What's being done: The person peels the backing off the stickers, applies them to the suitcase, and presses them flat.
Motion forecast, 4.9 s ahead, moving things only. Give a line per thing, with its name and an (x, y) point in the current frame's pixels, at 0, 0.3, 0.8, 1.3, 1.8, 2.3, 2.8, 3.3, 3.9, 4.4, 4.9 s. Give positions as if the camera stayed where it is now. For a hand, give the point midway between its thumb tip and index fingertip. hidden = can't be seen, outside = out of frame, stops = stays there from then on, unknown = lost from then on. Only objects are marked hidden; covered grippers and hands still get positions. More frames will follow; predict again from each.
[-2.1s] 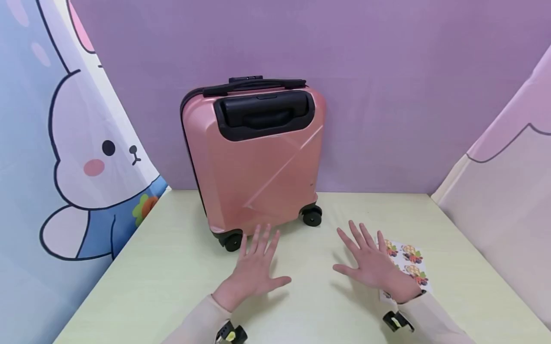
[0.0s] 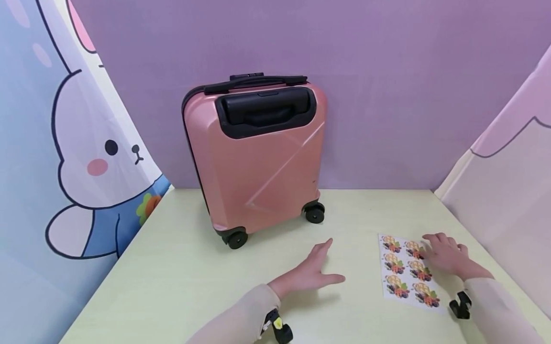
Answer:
white sheet of fruit stickers: (409, 270) (409, 270) (410, 269) (409, 261) (391, 257) (366, 254) (348, 255) (333, 258) (328, 261) (325, 260) (319, 255)
round fruit sticker: (415, 249) (415, 249) (416, 249) (415, 237) (399, 230) (376, 225) (356, 225) (341, 228) (338, 231) (336, 233) (334, 234)
round fruit sticker: (391, 245) (391, 245) (391, 244) (391, 236) (373, 230) (350, 227) (331, 227) hidden hidden hidden hidden
left hand: (336, 257) (341, 260) (345, 256) (342, 245) (332, 224) (330, 217) (327, 216) (333, 218) (333, 223) (332, 225) (333, 228)
right hand: (420, 244) (420, 246) (420, 247) (421, 238) (404, 230) (382, 224) (363, 224) (347, 225) (340, 227) (342, 225) (341, 231)

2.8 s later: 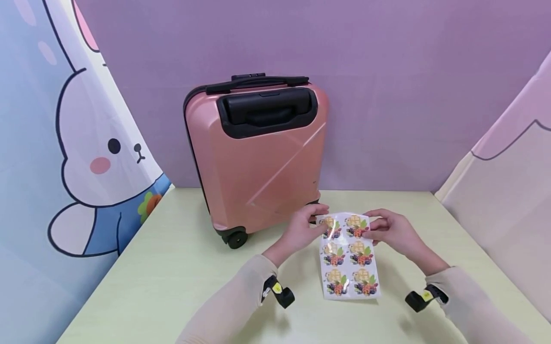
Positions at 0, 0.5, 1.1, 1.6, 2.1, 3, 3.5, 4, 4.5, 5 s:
white sheet of fruit stickers: (348, 255) (333, 259) (327, 261) (325, 260) (318, 255) (312, 259) (316, 260) (322, 264) stops
round fruit sticker: (356, 226) (341, 228) (338, 231) (336, 233) (334, 234) (331, 240) (333, 240) (336, 244) (334, 247) (330, 246)
left hand: (327, 216) (333, 219) (333, 224) (333, 225) (333, 229) (329, 233) (329, 237) (330, 243) (327, 244) (321, 243)
right hand: (363, 225) (347, 226) (340, 228) (342, 226) (341, 231) (339, 231) (342, 230) stops

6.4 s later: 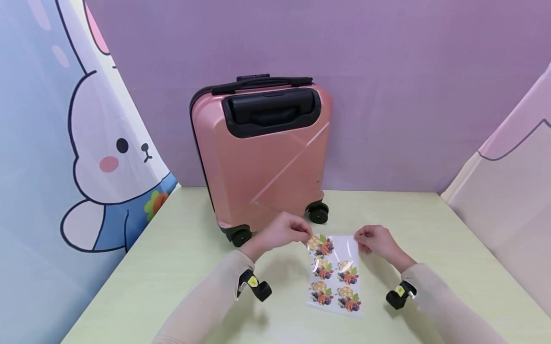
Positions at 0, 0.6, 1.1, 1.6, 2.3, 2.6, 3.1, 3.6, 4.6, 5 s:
round fruit sticker: (320, 245) (313, 241) (308, 237) (305, 235) (301, 232) (299, 233) (295, 229) (287, 213) (275, 178) (270, 165)
left hand: (310, 238) (303, 233) (298, 229) (297, 226) (295, 221) (294, 221) (289, 219) (280, 204) (267, 176) (260, 163)
right hand: (354, 240) (356, 242) (353, 236) (338, 221) (311, 231) (308, 234) (305, 231) (297, 216) (286, 184) (279, 173)

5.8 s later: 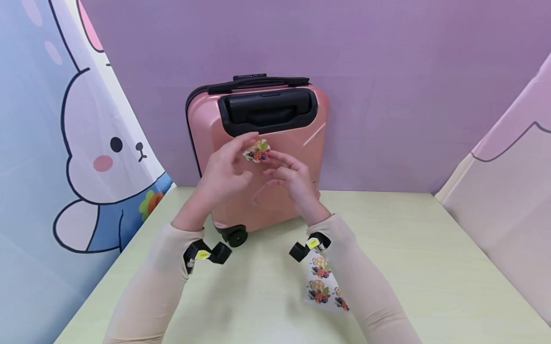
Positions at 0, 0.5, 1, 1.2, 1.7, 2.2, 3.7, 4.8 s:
left hand: (251, 153) (248, 153) (245, 150) (245, 150) (241, 149) (243, 152) (244, 137) (271, 175)
right hand: (270, 162) (268, 161) (269, 162) (268, 162) (275, 162) (284, 165) (298, 179) (328, 204)

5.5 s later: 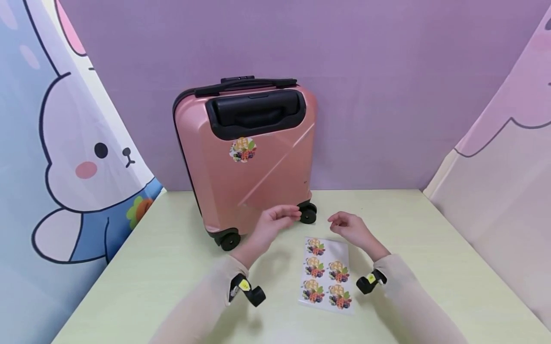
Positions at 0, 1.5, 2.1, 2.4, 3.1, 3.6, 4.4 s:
white sheet of fruit stickers: (326, 271) (326, 271) (330, 269) (325, 269) (317, 269) stops
left hand: (295, 215) (305, 237) (308, 236) (312, 238) (308, 238) stops
right hand: (329, 225) (325, 245) (323, 241) (321, 240) (317, 239) stops

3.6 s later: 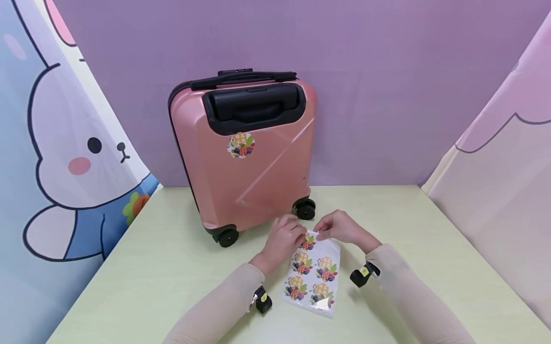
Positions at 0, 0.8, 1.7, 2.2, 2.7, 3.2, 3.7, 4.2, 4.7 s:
white sheet of fruit stickers: (313, 267) (315, 267) (318, 268) (321, 269) (324, 269) (331, 267) stops
round fruit sticker: (307, 241) (307, 243) (306, 244) (306, 247) (305, 251) (304, 249) (303, 250) (301, 250) (298, 248)
left hand: (304, 234) (304, 236) (303, 239) (302, 241) (299, 243) (297, 241) (295, 241) stops
right hand: (314, 237) (315, 234) (314, 233) (315, 235) (318, 234) (323, 236) (326, 236) (327, 233) (316, 230)

